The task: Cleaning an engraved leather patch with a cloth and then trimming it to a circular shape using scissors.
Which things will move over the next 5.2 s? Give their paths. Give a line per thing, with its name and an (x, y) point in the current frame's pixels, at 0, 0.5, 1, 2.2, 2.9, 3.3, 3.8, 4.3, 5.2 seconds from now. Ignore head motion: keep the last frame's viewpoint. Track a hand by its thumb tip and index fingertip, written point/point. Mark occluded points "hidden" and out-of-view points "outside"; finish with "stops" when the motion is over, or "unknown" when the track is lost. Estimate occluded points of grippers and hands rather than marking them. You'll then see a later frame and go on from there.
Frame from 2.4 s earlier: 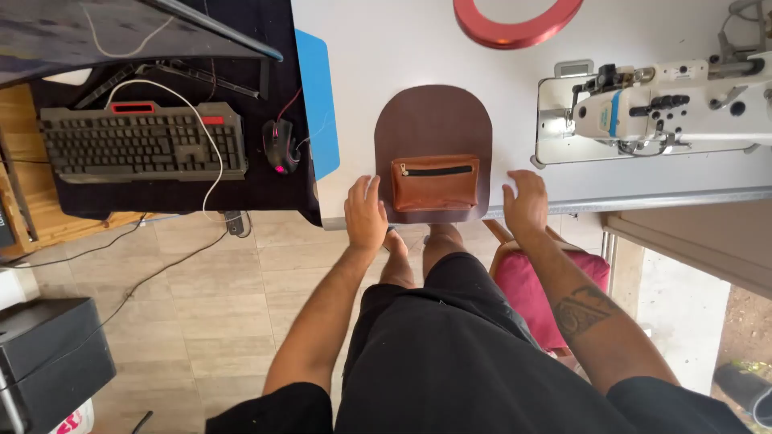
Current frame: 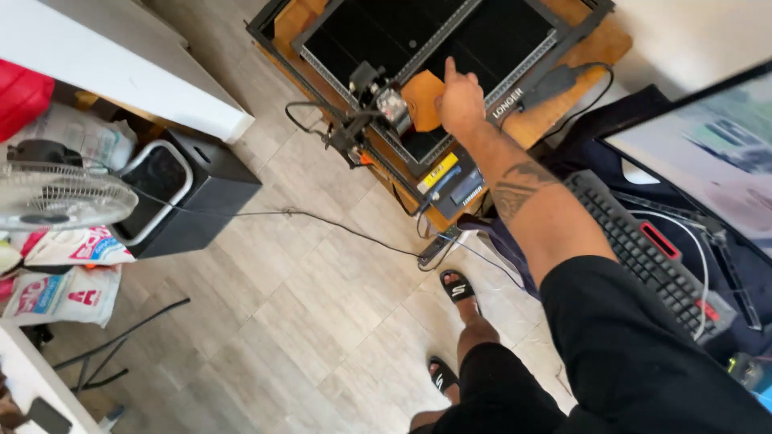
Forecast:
orange engraved leather patch: (422, 100) (428, 110) (474, 295) outside outside outside outside outside outside
right hand: (441, 97)/(452, 59) (450, 104)/(451, 97) (472, 309)/(476, 288) outside outside outside outside outside outside

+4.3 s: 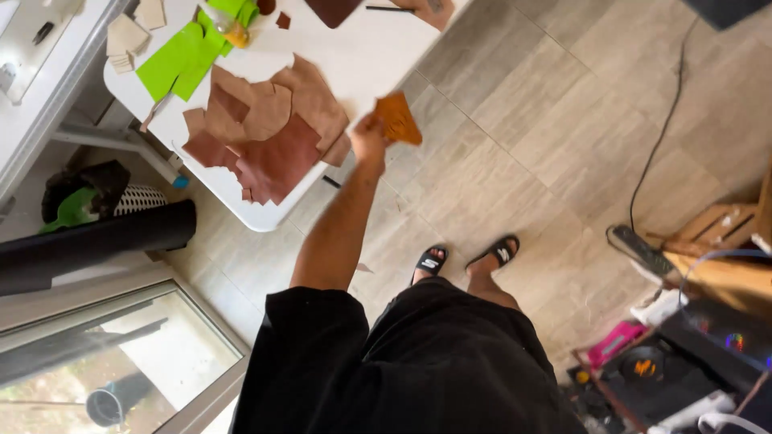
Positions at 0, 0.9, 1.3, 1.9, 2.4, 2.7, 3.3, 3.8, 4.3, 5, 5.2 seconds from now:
orange engraved leather patch: (397, 119) (352, 65) stops
small white cream jar: hidden outside outside outside outside outside outside (407, 58) (398, 82) (365, 88) (364, 87)
yellow jar lid: hidden outside outside outside outside outside outside (386, 26) (305, 31) stops
left hand: (377, 119)/(378, 119) (416, 135)/(414, 136) (417, 28)/(414, 33) (475, 18)/(465, 32) outside outside outside (397, 81)/(414, 67) (386, 108)/(398, 91) (357, 109)/(369, 87) (355, 105)/(368, 85)
right hand: (545, 415)/(549, 406) (593, 41)/(589, 38) outside outside outside outside outside/(399, 9) (404, 36)/(381, 38) (316, 50)/(305, 25) (380, 63)/(386, 56) (374, 56)/(380, 51)

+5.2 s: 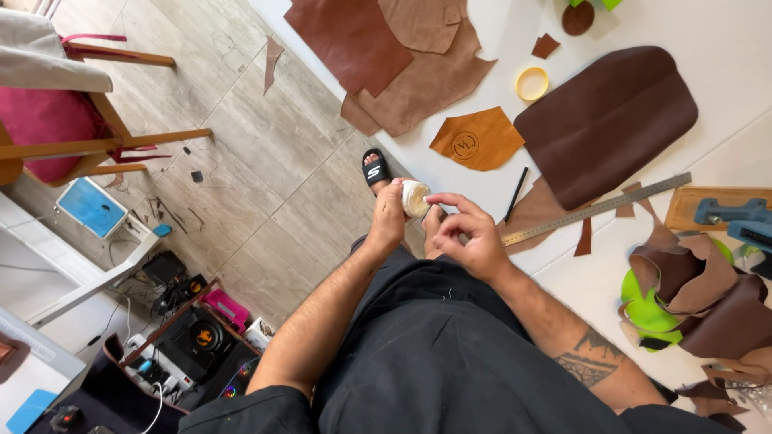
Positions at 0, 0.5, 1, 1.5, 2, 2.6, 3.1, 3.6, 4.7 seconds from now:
small white cream jar: (414, 199) (403, 202) (398, 215) (393, 218) (393, 220) stops
left hand: (401, 176)/(424, 192) (387, 183)/(407, 192) (382, 197)/(398, 209) (377, 202)/(388, 218) (378, 206)/(389, 219) (381, 206)/(395, 214) (381, 208)/(393, 218) (381, 209)/(393, 219) (377, 212)/(386, 227)
right hand: (433, 233)/(440, 237) (464, 203)/(464, 212) (448, 195)/(458, 188) (452, 188)/(461, 182) (454, 191)/(464, 181) (466, 186)/(469, 181) (458, 193)/(459, 180) (462, 190)/(459, 182) (468, 197)/(470, 188)

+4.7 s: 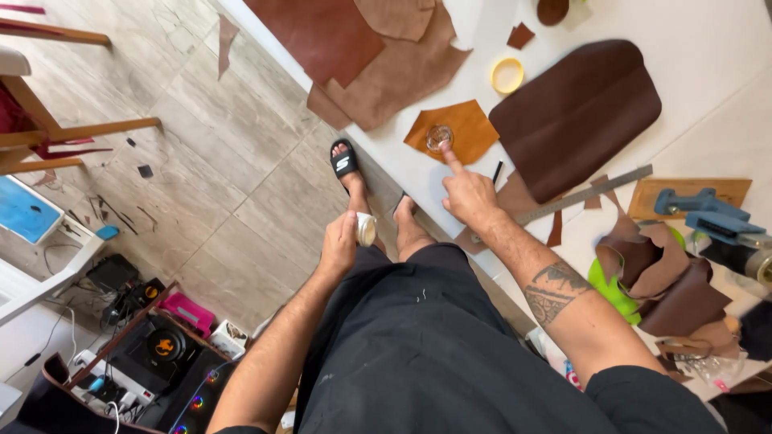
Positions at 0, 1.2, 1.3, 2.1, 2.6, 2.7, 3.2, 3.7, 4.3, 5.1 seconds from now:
small white cream jar: (365, 229) (358, 251) (358, 241) (358, 249) (350, 258) (348, 263) (342, 260) (342, 265) (337, 269) (357, 245)
left hand: (349, 216)/(359, 230) (342, 233)/(354, 245) (343, 236)/(355, 246) (342, 244)/(356, 253) (329, 246)/(348, 251) (327, 248)/(347, 253) (318, 252)/(342, 257) (318, 249)/(345, 252) (311, 259)/(349, 257) (332, 227)/(374, 228)
right hand: (443, 199)/(445, 189) (438, 190)/(445, 182) (434, 194)/(444, 186) (437, 200)/(451, 188) (449, 178)/(439, 140) (448, 178)/(436, 140) (457, 182)/(442, 144) (451, 175)/(437, 148) (441, 173)/(425, 139) (449, 179)/(438, 147)

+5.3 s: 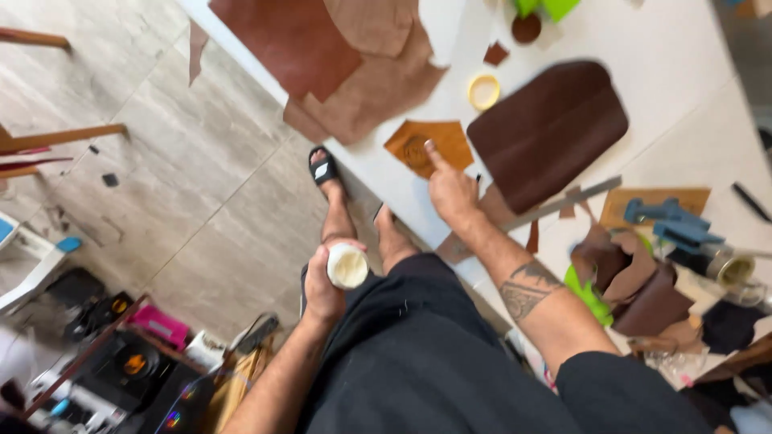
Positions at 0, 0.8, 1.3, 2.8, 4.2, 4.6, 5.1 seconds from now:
small white cream jar: (347, 266) (365, 272) (371, 253) (476, 198) hidden hidden (464, 110)
yellow jar lid: (484, 92) (484, 92) (471, 99) (462, 203) hidden hidden (466, 108)
dark navy cloth: (730, 325) (730, 325) (730, 325) (730, 325) (730, 325) outside outside
left hand: (320, 248)/(364, 248) (344, 250)/(382, 252) (348, 236)/(384, 233) (470, 201)/(489, 176) unknown
right hand: (435, 182)/(422, 150) (440, 166)/(446, 150) (457, 109)/(492, 63) (501, 241)/(562, 221) (704, 344)/(716, 375) outside unknown

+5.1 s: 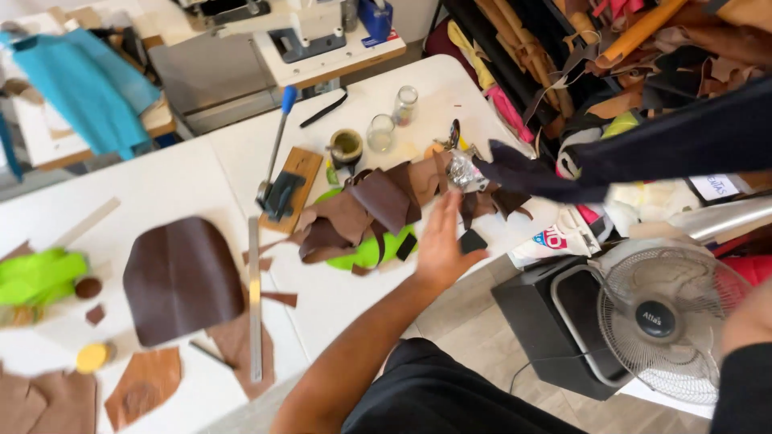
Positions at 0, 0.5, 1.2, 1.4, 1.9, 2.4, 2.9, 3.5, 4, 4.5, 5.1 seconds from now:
dark navy cloth: (532, 183) (568, 399) outside outside outside outside outside outside outside outside outside
left hand: (486, 256)/(458, 191) (439, 398)/(436, 375) outside outside outside outside outside outside outside outside outside

